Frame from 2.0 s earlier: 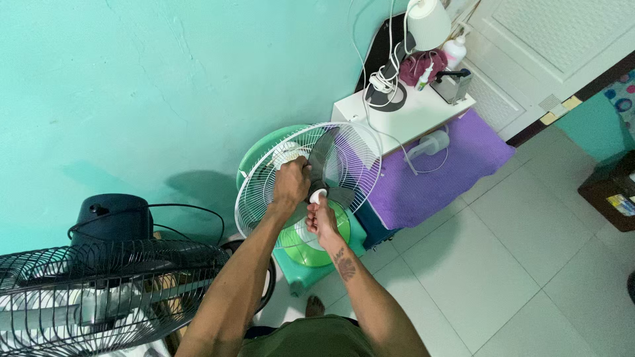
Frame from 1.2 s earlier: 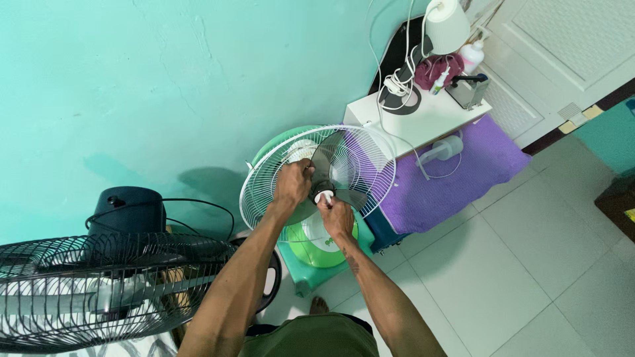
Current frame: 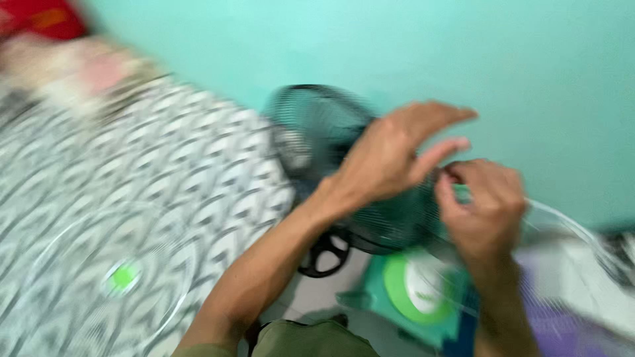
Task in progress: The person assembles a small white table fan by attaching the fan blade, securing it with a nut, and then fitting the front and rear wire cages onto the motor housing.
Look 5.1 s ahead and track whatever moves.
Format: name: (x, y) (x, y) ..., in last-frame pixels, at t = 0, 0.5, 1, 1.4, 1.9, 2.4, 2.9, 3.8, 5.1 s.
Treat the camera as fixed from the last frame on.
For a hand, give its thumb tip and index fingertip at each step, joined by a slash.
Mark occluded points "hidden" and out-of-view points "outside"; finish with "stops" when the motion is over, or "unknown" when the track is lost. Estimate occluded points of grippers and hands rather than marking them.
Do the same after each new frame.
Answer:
white wire front fan grille with green badge: (121, 278) (121, 278) (146, 263) (136, 264) (95, 235) (144, 113) (490, 163) outside (571, 241)
left hand: (461, 149)/(470, 115) (101, 219)/(93, 207) (149, 348)/(149, 335) (126, 340)/(127, 328) (17, 186)/(25, 189) outside (319, 14)/(328, 36) (542, 141)/(542, 155) (473, 187)/(471, 180)
right hand: (443, 179)/(453, 177) (161, 239)/(142, 216) (219, 284)/(211, 281) (208, 289)/(201, 278) (159, 161)/(175, 165) (360, 73)/(341, 85) outside outside outside

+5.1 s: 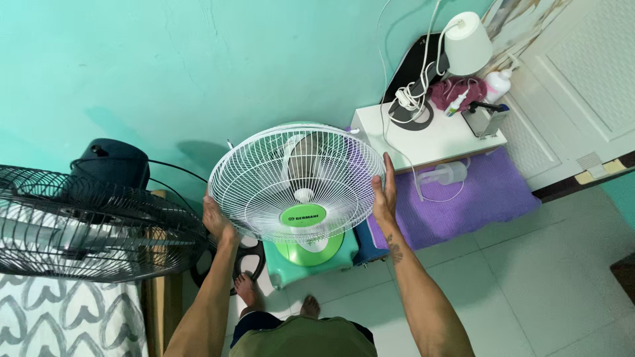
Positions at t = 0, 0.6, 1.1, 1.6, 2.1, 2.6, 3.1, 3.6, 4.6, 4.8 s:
left hand: (206, 196)/(212, 182) (212, 193)/(217, 180) (211, 193)/(216, 179) (212, 191)/(216, 179) (217, 187)/(224, 177) (227, 182)/(220, 173) (251, 180)/(217, 168) (264, 187)/(220, 162) (273, 189)/(229, 151) (272, 186)/(229, 149)
right hand: (377, 177)/(388, 154) (377, 178)/(389, 157) (373, 176)/(386, 154) (373, 177)/(388, 157) (375, 176)/(390, 159) (374, 172)/(385, 160) (360, 168)/(382, 149) (340, 154)/(360, 132) stops

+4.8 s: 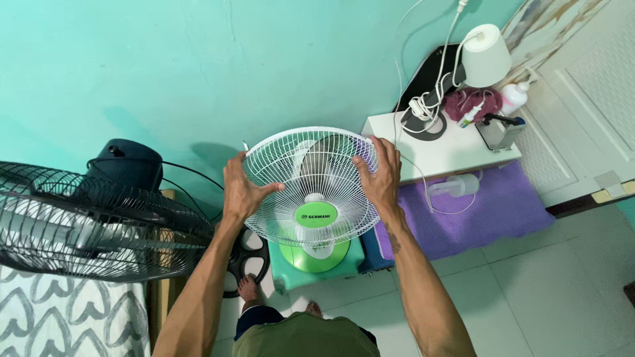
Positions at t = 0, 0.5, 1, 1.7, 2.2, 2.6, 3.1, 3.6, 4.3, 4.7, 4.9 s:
left hand: (284, 192)/(244, 154) (283, 193)/(239, 143) (282, 192)/(246, 143) (288, 204)/(249, 146) (287, 202)/(251, 149) (287, 201)/(246, 145) (290, 198)/(250, 150) (290, 199)/(251, 153) (287, 203)/(241, 161) (254, 233)/(230, 233) (250, 231)/(237, 233)
right hand: (354, 159)/(373, 138) (351, 157)/(369, 138) (351, 158)/(368, 139) (353, 164)/(371, 145) (352, 166)/(371, 146) (370, 203)/(402, 193) (375, 204)/(400, 199) (379, 203)/(390, 197) (381, 205)/(385, 202) (378, 204)/(382, 198) (375, 195)/(403, 180)

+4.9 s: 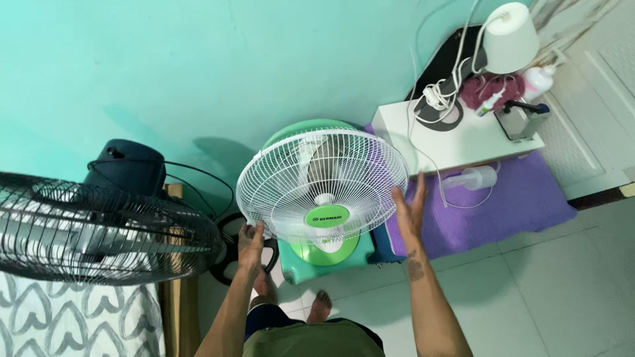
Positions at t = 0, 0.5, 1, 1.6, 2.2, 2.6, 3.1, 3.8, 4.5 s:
white wire front fan grille with green badge: (322, 192) (315, 189) (312, 186) (316, 185) (316, 186) (317, 183) (319, 184) (310, 210) (310, 210)
left hand: (260, 221)/(247, 222) (261, 221)/(266, 219) (262, 225)/(269, 223) (257, 217)/(245, 213) (263, 214)/(245, 208) (267, 210)/(247, 208) (264, 210)/(250, 207) (253, 187)/(215, 167) unknown
right hand: (392, 189)/(421, 171) (341, 171)/(376, 124) (340, 170)/(370, 126) (346, 168)/(375, 127) (346, 168)/(377, 130) (347, 162)/(379, 127) (350, 166)/(380, 126) (486, 107)/(568, 26) unknown

